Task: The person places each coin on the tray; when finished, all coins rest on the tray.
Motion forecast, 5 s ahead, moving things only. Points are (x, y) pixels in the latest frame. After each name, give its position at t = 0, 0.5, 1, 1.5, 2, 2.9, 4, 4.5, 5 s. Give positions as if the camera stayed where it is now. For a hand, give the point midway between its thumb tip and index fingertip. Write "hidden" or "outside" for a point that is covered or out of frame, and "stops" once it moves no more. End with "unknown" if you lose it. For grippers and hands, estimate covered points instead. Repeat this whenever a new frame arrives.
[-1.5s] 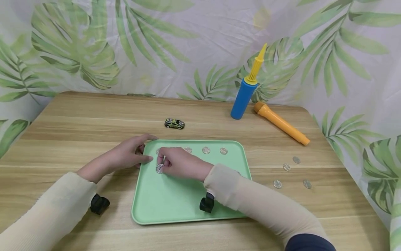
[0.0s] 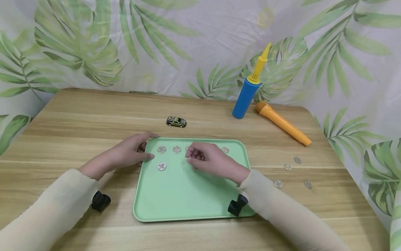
silver coin: (278, 183) (278, 183) (278, 183) (277, 183) (276, 182) (260, 162) (192, 164) (178, 165) (177, 165)
right hand: (180, 159) (224, 162) (255, 171) (267, 182) (268, 182) (251, 163) (186, 164) (172, 164) (170, 164)

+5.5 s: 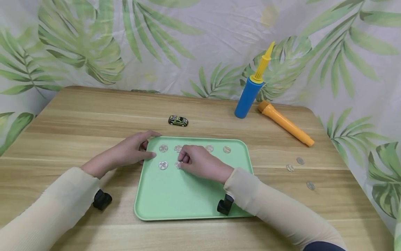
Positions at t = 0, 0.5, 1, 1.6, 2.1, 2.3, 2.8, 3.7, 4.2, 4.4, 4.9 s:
silver coin: (290, 167) (290, 167) (290, 167) (289, 167) (288, 167) (288, 167) (289, 167) (276, 155) (236, 153) (219, 156) (196, 163)
right hand: (172, 164) (176, 162) (208, 156) (262, 156) (281, 164) (281, 165) (282, 166) (267, 154) (228, 153) (212, 156) (190, 163)

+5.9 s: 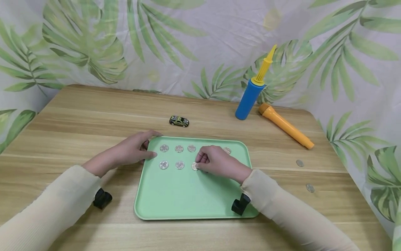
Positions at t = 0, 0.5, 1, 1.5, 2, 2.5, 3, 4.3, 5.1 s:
silver coin: (300, 163) (300, 163) (300, 163) (300, 162) (300, 162) (299, 162) (300, 163) (255, 151) (214, 165)
right hand: (190, 165) (195, 159) (234, 147) (279, 152) (290, 161) (292, 163) (293, 163) (248, 151) (208, 163)

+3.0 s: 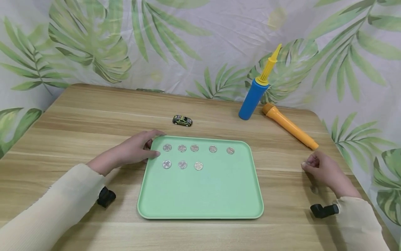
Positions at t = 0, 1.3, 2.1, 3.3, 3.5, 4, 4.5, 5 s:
silver coin: (304, 164) (258, 151) (217, 165) stops
right hand: (297, 163) (251, 151) (210, 163) (211, 163) (214, 162) (239, 161) (267, 164) (301, 176)

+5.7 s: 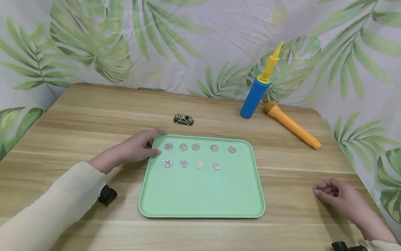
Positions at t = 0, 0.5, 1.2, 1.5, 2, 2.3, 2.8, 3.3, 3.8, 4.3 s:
silver coin: (315, 188) (307, 180) (304, 178) (303, 178) (305, 178) (304, 177) (290, 170) (256, 160) (235, 164) (234, 164)
right hand: (307, 188) (300, 180) (296, 178) (295, 176) (296, 177) (294, 179) (280, 168) (247, 160) (228, 164) (227, 165)

